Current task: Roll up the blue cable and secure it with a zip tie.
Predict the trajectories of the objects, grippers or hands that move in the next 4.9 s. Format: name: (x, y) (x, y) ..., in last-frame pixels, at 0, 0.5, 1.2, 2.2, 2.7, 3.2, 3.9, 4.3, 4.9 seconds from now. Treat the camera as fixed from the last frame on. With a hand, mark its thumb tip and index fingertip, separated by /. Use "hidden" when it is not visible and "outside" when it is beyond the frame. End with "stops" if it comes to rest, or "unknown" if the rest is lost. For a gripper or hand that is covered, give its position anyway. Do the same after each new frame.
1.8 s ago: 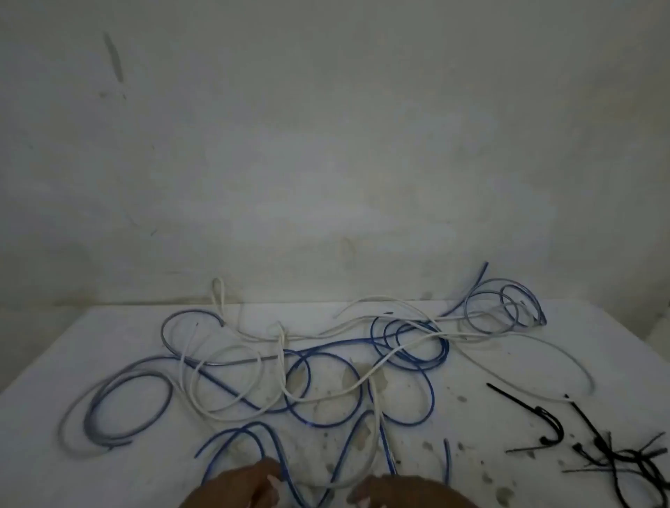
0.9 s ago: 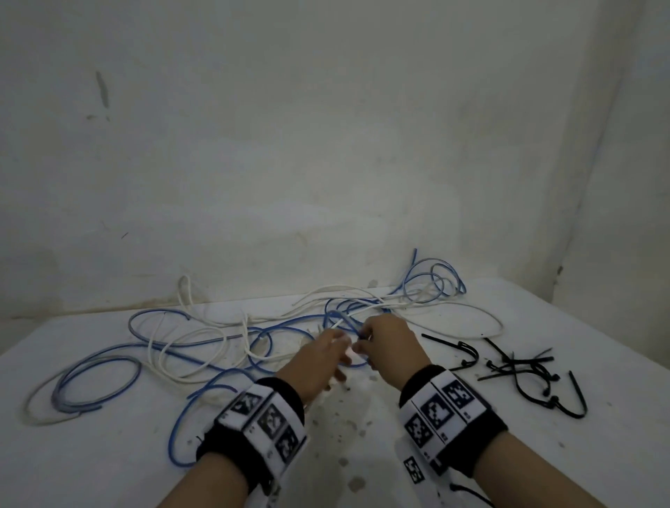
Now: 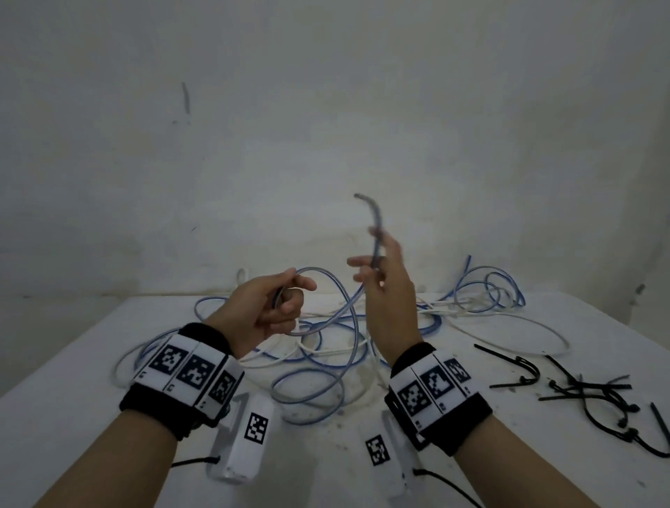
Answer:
blue cable: (325, 335) (281, 349) (231, 258) (296, 295) (244, 261) (233, 304) (284, 308) (255, 292) (253, 297)
left hand: (292, 267)/(311, 287) (260, 278)/(266, 291) (165, 217)/(171, 216) (268, 284)/(268, 313) (179, 217)/(194, 230) (226, 264)/(255, 290) (271, 295)/(270, 319) (211, 257)/(248, 279) (251, 278)/(265, 303)
right hand: (364, 265)/(369, 221) (287, 284)/(259, 260) (333, 297)/(321, 302) (324, 223)/(348, 209) (309, 331)/(306, 334) (235, 348)/(217, 357) (295, 271)/(288, 264) (273, 339)/(273, 320) (253, 317)/(259, 316)

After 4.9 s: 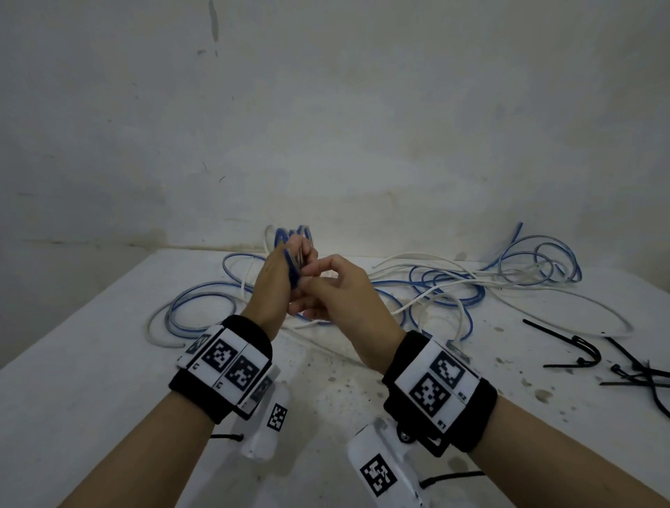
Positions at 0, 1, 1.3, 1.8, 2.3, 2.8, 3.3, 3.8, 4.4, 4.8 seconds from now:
blue cable: (293, 255) (314, 316) (321, 286) (320, 292) (319, 325) (342, 308) (458, 310) (463, 293) (358, 298) (316, 310)
black zip tie: (585, 358) (585, 358) (585, 358) (585, 358) (585, 358) (585, 358) (585, 356) (585, 355) (449, 264) (322, 282)
left hand: (296, 232)/(313, 261) (276, 230)/(308, 275) (290, 244)/(320, 274) (312, 254)/(311, 282) (314, 253)/(311, 291) (336, 231)/(346, 269) (464, 250)/(450, 283) (468, 249)/(456, 275) (328, 256)/(343, 289) (297, 267)/(302, 280)
right hand: (300, 276)/(307, 275) (310, 278)/(290, 253) (328, 249)/(323, 248) (330, 245)/(308, 225) (316, 287)/(299, 241) (352, 272)/(351, 258) (468, 272)/(471, 300) (592, 362)/(600, 362) (418, 291)/(422, 289) (310, 293)/(310, 288)

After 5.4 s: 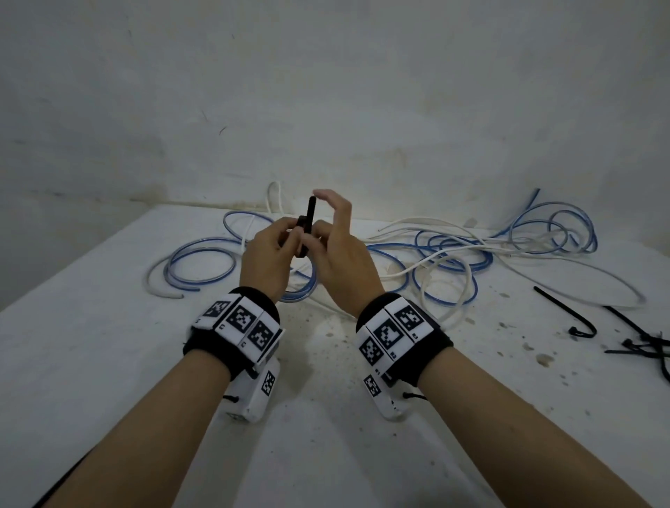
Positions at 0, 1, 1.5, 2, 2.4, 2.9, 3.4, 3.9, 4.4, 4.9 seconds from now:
blue cable: (296, 277) (313, 284) (314, 287) (321, 293) (314, 291) (269, 294) (196, 279) (89, 291) outside outside
black zip tie: (307, 222) (316, 230) (315, 232) (323, 239) (319, 237) (276, 237) (211, 209) (158, 220) (75, 271) (7, 314)
left hand: (302, 227)/(313, 232) (315, 230)/(322, 236) (309, 233)/(319, 237) (324, 233)/(332, 236) (316, 233)/(325, 238) (270, 228)/(293, 226) (237, 241)/(222, 224) (192, 246)/(175, 238) (54, 251)/(38, 253) (48, 356)/(51, 326)
right hand: (304, 233)/(310, 200) (315, 237)/(319, 235) (316, 238)/(320, 239) (324, 230)/(327, 231) (323, 231)/(329, 235) (270, 204)/(278, 217) (224, 164)/(230, 176) (179, 180)/(189, 198) (84, 285)/(73, 267) (59, 333)/(85, 321)

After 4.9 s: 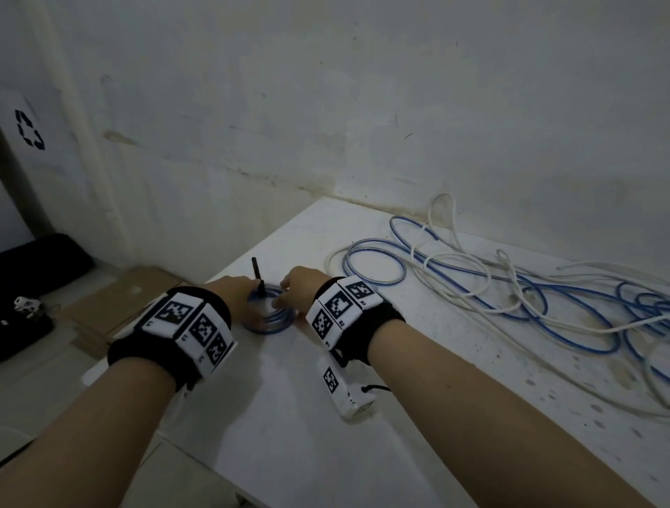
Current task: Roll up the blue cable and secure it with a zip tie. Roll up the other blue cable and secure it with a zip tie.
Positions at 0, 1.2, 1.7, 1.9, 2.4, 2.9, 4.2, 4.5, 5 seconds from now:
blue cable: (268, 310) (297, 304) stops
blue cable: (387, 262) (426, 256) (566, 265) (617, 224) (557, 260) (608, 242) (629, 237) (653, 249) (603, 94)
black zip tie: (258, 278) (274, 273) stops
left hand: (264, 319)/(261, 291) (407, 207)/(428, 224) (578, 185)/(611, 202) (632, 167)/outside (605, 175)/(632, 208) outside (667, 141)/outside outside outside
right hand: (275, 301)/(287, 295) (428, 250)/(431, 248) (612, 254)/(640, 276) outside outside outside outside outside (633, 226)/(635, 234)

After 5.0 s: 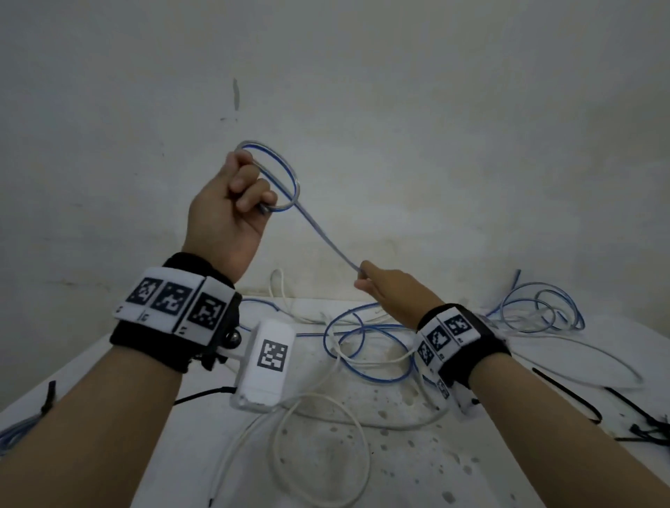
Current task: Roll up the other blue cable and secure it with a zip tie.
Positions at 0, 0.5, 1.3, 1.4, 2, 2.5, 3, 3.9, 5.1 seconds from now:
blue cable: (293, 201) (300, 278) (320, 311) (327, 307) (322, 312) (309, 257) (227, 263) (336, 327) (334, 346)
left hand: (237, 156)/(251, 161) (307, 264)/(310, 287) (302, 318)/(278, 345) (301, 318)/(266, 350) (292, 310)/(259, 346) (281, 223)/(295, 235) (235, 237)/(245, 252) (314, 297)/(335, 341) (321, 301)/(304, 344)
right hand: (356, 280)/(363, 285) (314, 296)/(317, 310) (365, 304)/(374, 297) (371, 293)/(376, 289) (368, 294)/(384, 313) (339, 314)/(341, 329) (324, 361)/(320, 355) (349, 278)/(365, 264) (320, 315)/(299, 291)

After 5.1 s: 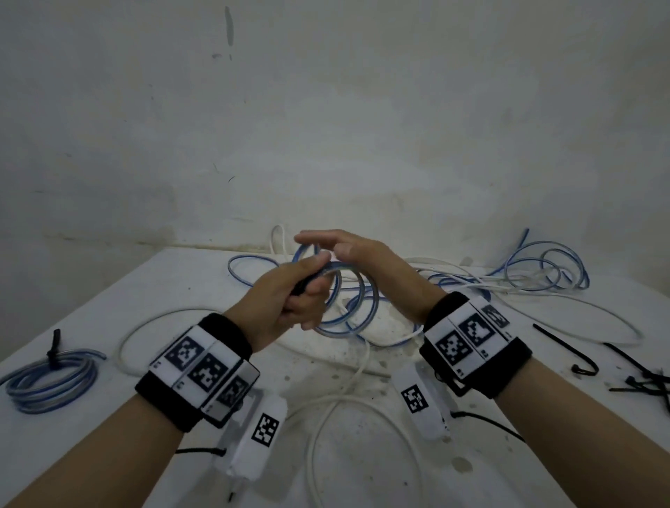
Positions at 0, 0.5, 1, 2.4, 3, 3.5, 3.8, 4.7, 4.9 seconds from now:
blue cable: (337, 293) (318, 301) (328, 298) (490, 308) (314, 277) (239, 284) (244, 304) (251, 317) (250, 318)
black zip tie: (568, 348) (568, 348) (568, 348) (571, 345) (385, 266) (239, 256) (241, 255) (246, 291) (247, 292)
left hand: (324, 246)/(306, 289) (318, 260)/(301, 284) (307, 248)/(333, 277) (502, 282)/(484, 293) (302, 237)/(299, 257) (224, 243)/(233, 254) (245, 260)/(255, 277) (250, 271)/(259, 269) (261, 275)/(262, 271)
right hand: (323, 263)/(301, 238) (318, 279)/(320, 271) (331, 279)/(331, 270) (574, 355)/(574, 346) (337, 294)/(352, 286) (237, 264)/(248, 265) (247, 250)/(242, 246) (254, 274)/(263, 275) (259, 271)/(265, 271)

